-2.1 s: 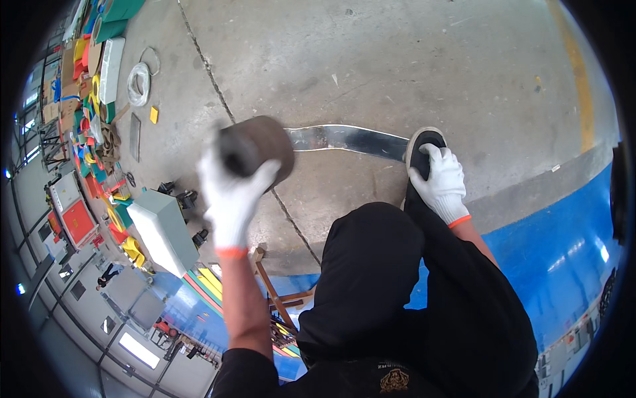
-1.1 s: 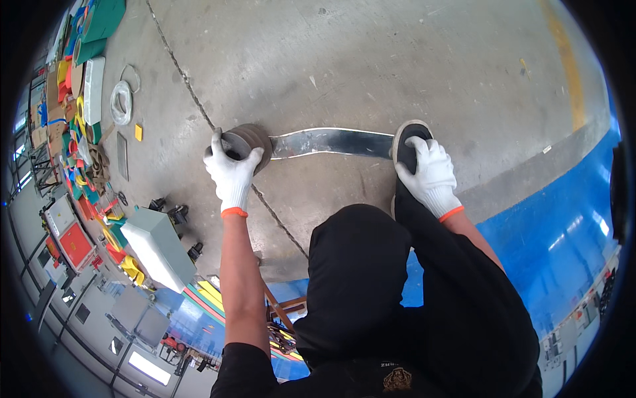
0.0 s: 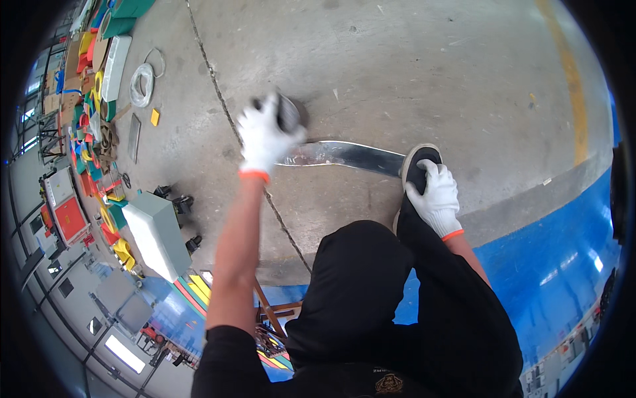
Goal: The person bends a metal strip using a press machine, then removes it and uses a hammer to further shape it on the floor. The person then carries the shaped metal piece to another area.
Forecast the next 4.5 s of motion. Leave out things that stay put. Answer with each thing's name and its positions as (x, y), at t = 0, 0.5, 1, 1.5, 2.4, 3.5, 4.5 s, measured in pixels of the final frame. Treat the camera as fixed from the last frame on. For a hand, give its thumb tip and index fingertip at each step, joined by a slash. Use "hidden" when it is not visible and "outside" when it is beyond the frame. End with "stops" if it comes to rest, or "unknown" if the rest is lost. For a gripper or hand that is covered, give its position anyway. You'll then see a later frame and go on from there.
bent shiny metal strip with holes: (335, 152) (339, 154) (336, 158) (349, 235) outside (143, 341) (57, 285)
dark grooved cylindrical metal weight: (282, 113) (190, 44) (190, 44) (190, 44) (190, 44) hidden hidden
left hand: (298, 132)/(273, 90) (289, 172)/(297, 141) (294, 173)/(299, 146) (339, 257)/(338, 253) outside (116, 350)/(129, 356) (66, 295)/(64, 295)
right hand: (410, 184)/(421, 165) (442, 198)/(459, 186) (465, 194)/(471, 192) (573, 241)/(569, 238) unknown

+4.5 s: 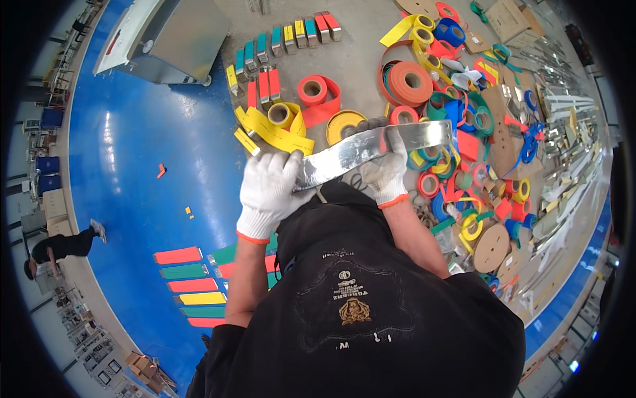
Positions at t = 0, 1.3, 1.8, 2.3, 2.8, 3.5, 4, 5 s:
bent shiny metal strip with holes: (353, 151) outside outside outside outside outside outside outside
left hand: (308, 191)/(300, 156) outside outside outside outside unknown
right hand: (394, 126)/(383, 121) outside outside outside outside outside outside outside

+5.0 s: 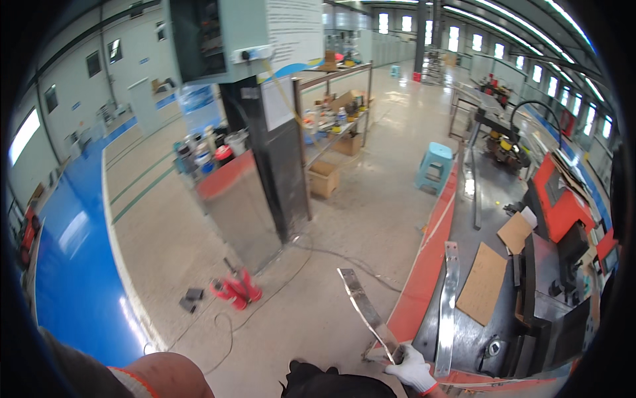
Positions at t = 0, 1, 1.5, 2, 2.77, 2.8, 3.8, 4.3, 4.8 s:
bent shiny metal strip with holes: (383, 333) (418, 152) (415, 131) (438, 138) (469, 151) (470, 152) (473, 140) stops
left hand: (180, 357)/(160, 307) (396, 183)/(397, 166) (387, 139)/(390, 128) (412, 134)/(417, 130) (456, 136)/(463, 137) (457, 136)/(464, 137) (461, 133)/(471, 137) (464, 135)/(474, 140) (469, 136)/(474, 142)
right hand: (384, 368)/(398, 354) (404, 153)/(417, 161) (413, 123)/(413, 124) (437, 131)/(433, 137) (465, 140)/(473, 141) (466, 141)/(473, 143) (473, 142)/(476, 143) stops

